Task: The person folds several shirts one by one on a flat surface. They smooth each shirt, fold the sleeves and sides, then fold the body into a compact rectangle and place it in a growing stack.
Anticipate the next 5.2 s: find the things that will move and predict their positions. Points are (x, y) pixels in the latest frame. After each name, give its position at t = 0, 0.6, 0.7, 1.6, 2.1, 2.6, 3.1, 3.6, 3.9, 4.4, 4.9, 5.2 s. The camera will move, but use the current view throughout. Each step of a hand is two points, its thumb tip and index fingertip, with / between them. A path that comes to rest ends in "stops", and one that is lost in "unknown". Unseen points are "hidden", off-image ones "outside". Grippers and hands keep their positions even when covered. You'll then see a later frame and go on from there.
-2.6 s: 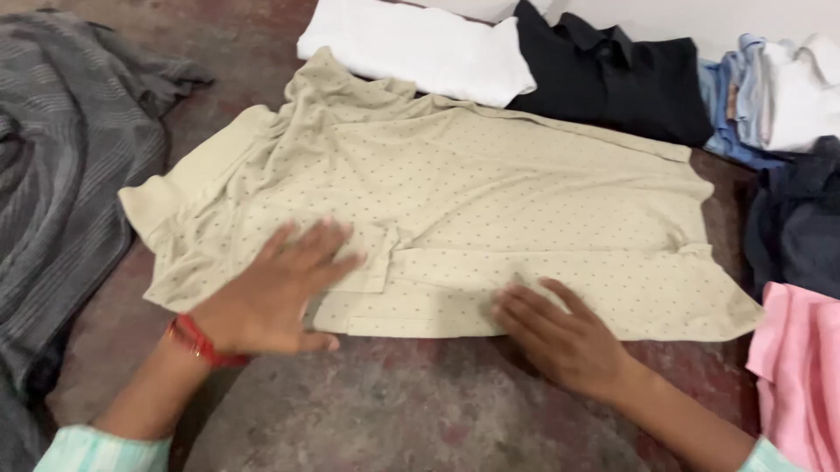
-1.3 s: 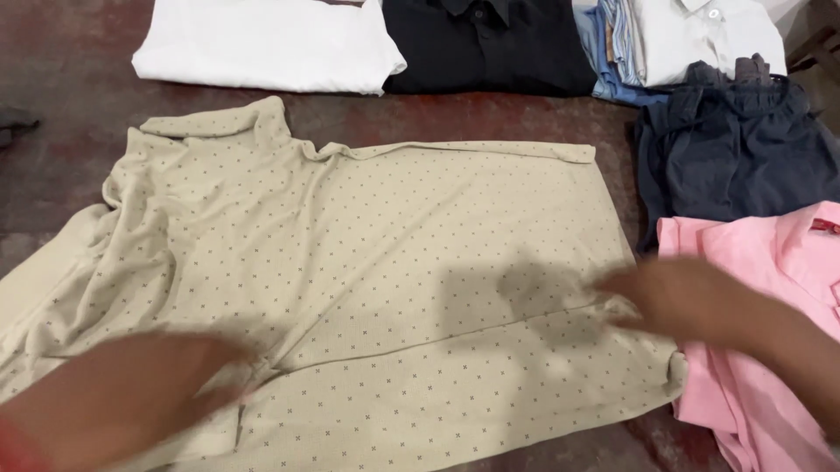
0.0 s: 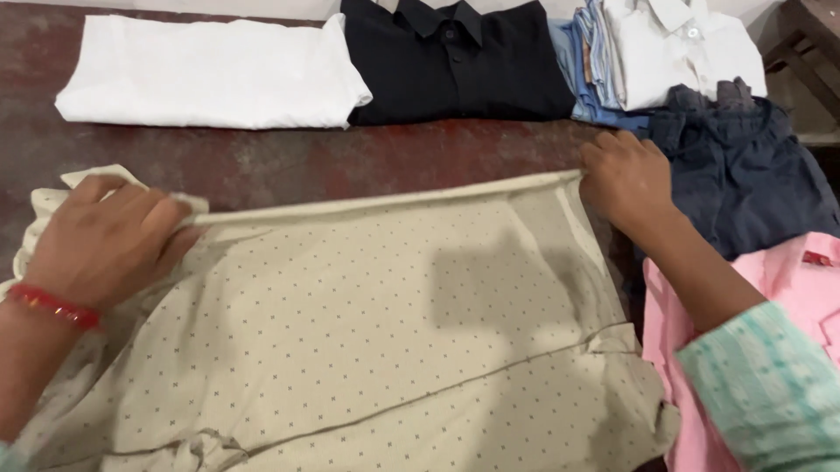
beige dotted polo shirt: (341, 334) (316, 404) (314, 406) (290, 408) (303, 411) (249, 438) (272, 425) (285, 407) (276, 405) (268, 419) (284, 397) (286, 402)
left hand: (198, 234)/(169, 229) (404, 305)/(402, 255) (417, 294)/(408, 242) outside (42, 348)/outside outside outside outside outside outside outside outside
right hand: (594, 169)/(594, 169) (438, 299)/(442, 228) (410, 311)/(415, 240) (306, 251)/(328, 197) (104, 267)/(125, 239) outside (7, 407)/outside (200, 289)/(232, 269) (185, 295)/(195, 266) (74, 447)/(66, 406) (108, 333)/(122, 293) (106, 323)/(120, 265)

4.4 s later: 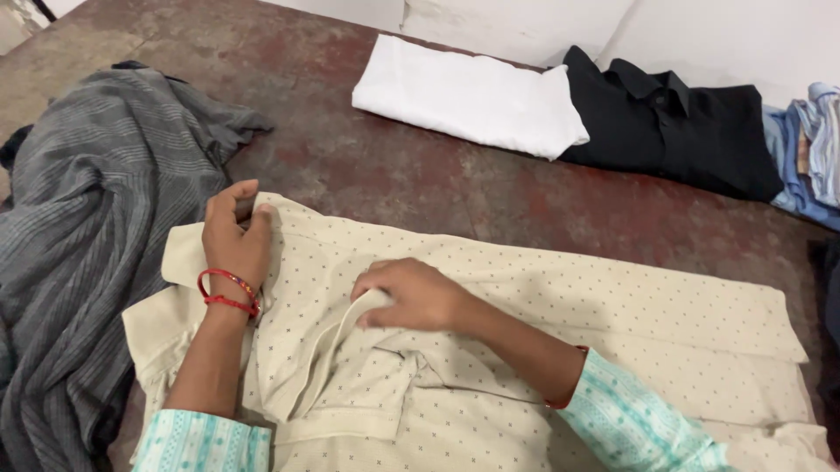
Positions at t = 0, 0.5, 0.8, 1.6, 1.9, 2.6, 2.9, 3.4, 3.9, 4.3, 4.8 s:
beige dotted polo shirt: (453, 367) (466, 356) (463, 362) (471, 365) (456, 373) (449, 362) (479, 362) (493, 308) (586, 387) (520, 384) (440, 369)
left hand: (265, 208)/(255, 184) (315, 237)/(289, 200) (308, 246)/(299, 224) (383, 276)/(376, 231) (372, 274)/(366, 229) (486, 311)/(486, 294) (539, 305)/(542, 292) (793, 340)/(839, 340) outside (781, 294)/(808, 297) (501, 270)/(522, 262)
right hand: (359, 322)/(352, 296) (384, 256)/(389, 234) (387, 249)/(395, 214) (375, 319)/(379, 246) (429, 352)/(426, 279) (764, 366)/(766, 361) (821, 418)/(824, 398) (802, 448)/(827, 436) outside outside/(830, 404) (604, 445)/(588, 392)

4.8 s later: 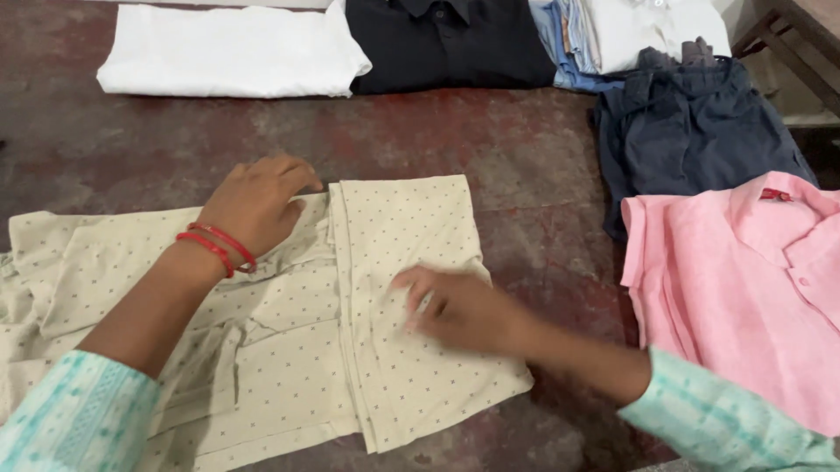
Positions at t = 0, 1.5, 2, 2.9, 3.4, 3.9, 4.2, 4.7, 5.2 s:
beige dotted polo shirt: (276, 321) (376, 272) (374, 272) (338, 290) (353, 275) (362, 263) (451, 256) (435, 260) (454, 264)
left hand: (296, 205)/(316, 192) (433, 150)/(417, 136) (436, 139)/(426, 126) (333, 172)/(315, 142) (155, 217)/(124, 211) (244, 181)/(236, 170) (432, 108)/(425, 93) (385, 202)/(370, 177) (381, 194)/(367, 182)
right hand: (417, 323)/(398, 286) (517, 343)/(513, 298) (531, 308)/(522, 289) (423, 381)/(424, 346) outside/(180, 437) (315, 370)/(307, 349) (560, 290)/(544, 291) (549, 259)/(534, 241) (520, 187)/(508, 175)

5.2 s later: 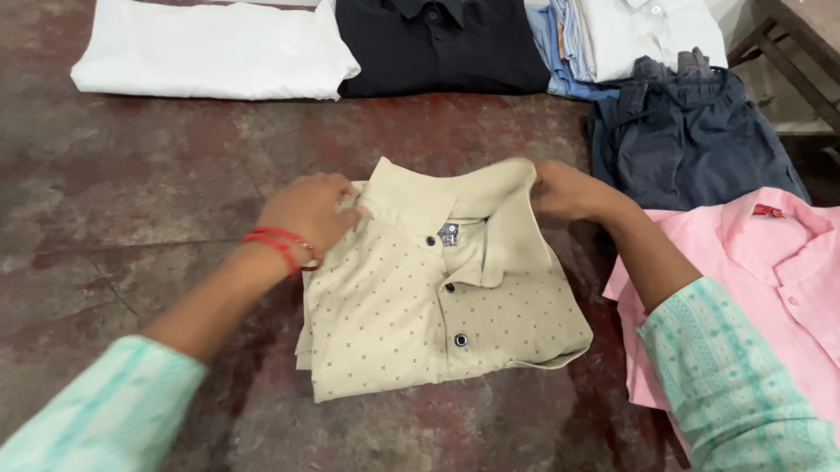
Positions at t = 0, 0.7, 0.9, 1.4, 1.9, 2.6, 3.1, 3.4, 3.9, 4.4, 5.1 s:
beige dotted polo shirt: (440, 282) (436, 272) (435, 269) (433, 278) (433, 278) (452, 269) outside (427, 19) (437, 15) stops
left hand: (365, 208)/(350, 194) (357, 200)/(345, 188) (353, 201)/(339, 169) (424, 298)/(404, 237) (337, 307)/(296, 244) (374, 292)/(374, 230) unknown
right hand: (511, 204)/(499, 190) (479, 173)/(495, 165) (473, 185)/(494, 138) (442, 288)/(446, 230) (550, 270)/(567, 253) (543, 253)/(547, 208) outside (475, 41)/(486, 19) (454, 92)/(465, 64) (215, 224)/(213, 179) (207, 278)/(204, 246)

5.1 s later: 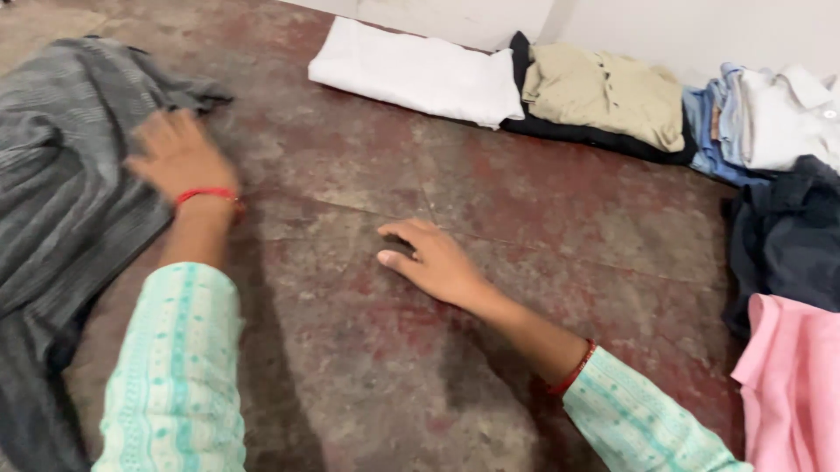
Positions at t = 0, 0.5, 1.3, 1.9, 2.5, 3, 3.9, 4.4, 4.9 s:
beige dotted polo shirt: (604, 94) (604, 94) (604, 94) (604, 94) (604, 94) (604, 94) (616, 96) (610, 91) (624, 183)
grey striped shirt: (79, 197) (218, 159) (375, 239) (647, 183) (563, 221) (486, 169) (342, 237) stops
left hand: (200, 141)/(180, 120) (416, 182)/(413, 168) (603, 173)/(600, 148) (642, 173)/(607, 97) (561, 225)/(545, 219) (378, 31)/(378, 36) (572, 121)/(555, 76) (557, 112)/(569, 102) (570, 217)/(582, 213)
right hand: (379, 257)/(379, 233) (388, 232)/(399, 201) (688, 167)/(654, 166) (640, 169)/(651, 139) (685, 122)/(661, 131) (621, 172)/(643, 157) (653, 157)/(673, 136) (681, 126)/(677, 111) (712, 257)/(683, 240)

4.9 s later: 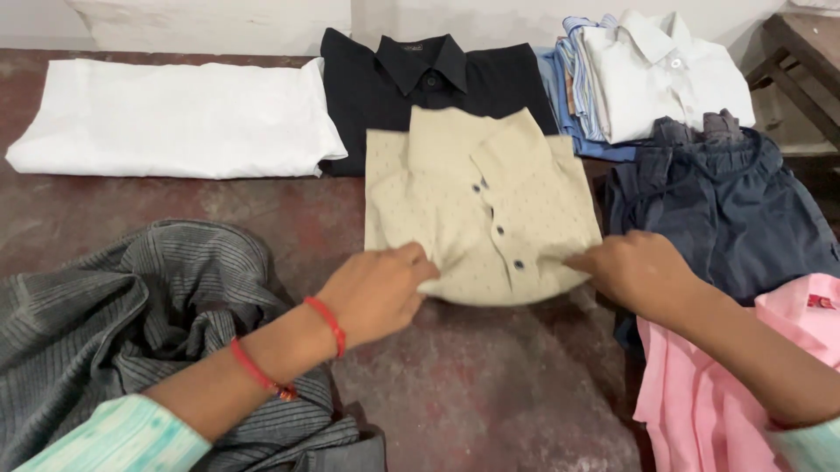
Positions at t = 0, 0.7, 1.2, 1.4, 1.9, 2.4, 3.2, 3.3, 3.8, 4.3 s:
beige dotted polo shirt: (479, 210) (501, 281) (504, 238) (505, 244) (512, 272) (524, 274) stops
grey striped shirt: (151, 341) (151, 341) (151, 341) (151, 341) (151, 341) (151, 341) (151, 341) (151, 341) (177, 371) (204, 365)
left hand: (416, 293)/(430, 278) (425, 250)/(418, 191) (500, 233)/(485, 184) (494, 251)/(474, 200) (488, 328)/(475, 268) (307, 325)/(267, 277) (315, 341)/(301, 294) (318, 343)/(302, 296) (304, 335)/(303, 310) outside/(340, 352)
right hand: (595, 273)/(562, 255) (523, 213)/(543, 174) (539, 163)/(549, 126) (511, 174)/(543, 137) (510, 263)/(533, 218) (364, 324)/(377, 262) (324, 380)/(324, 333) (324, 379)/(325, 332) (308, 449)/(301, 393) (360, 416)/(338, 387)

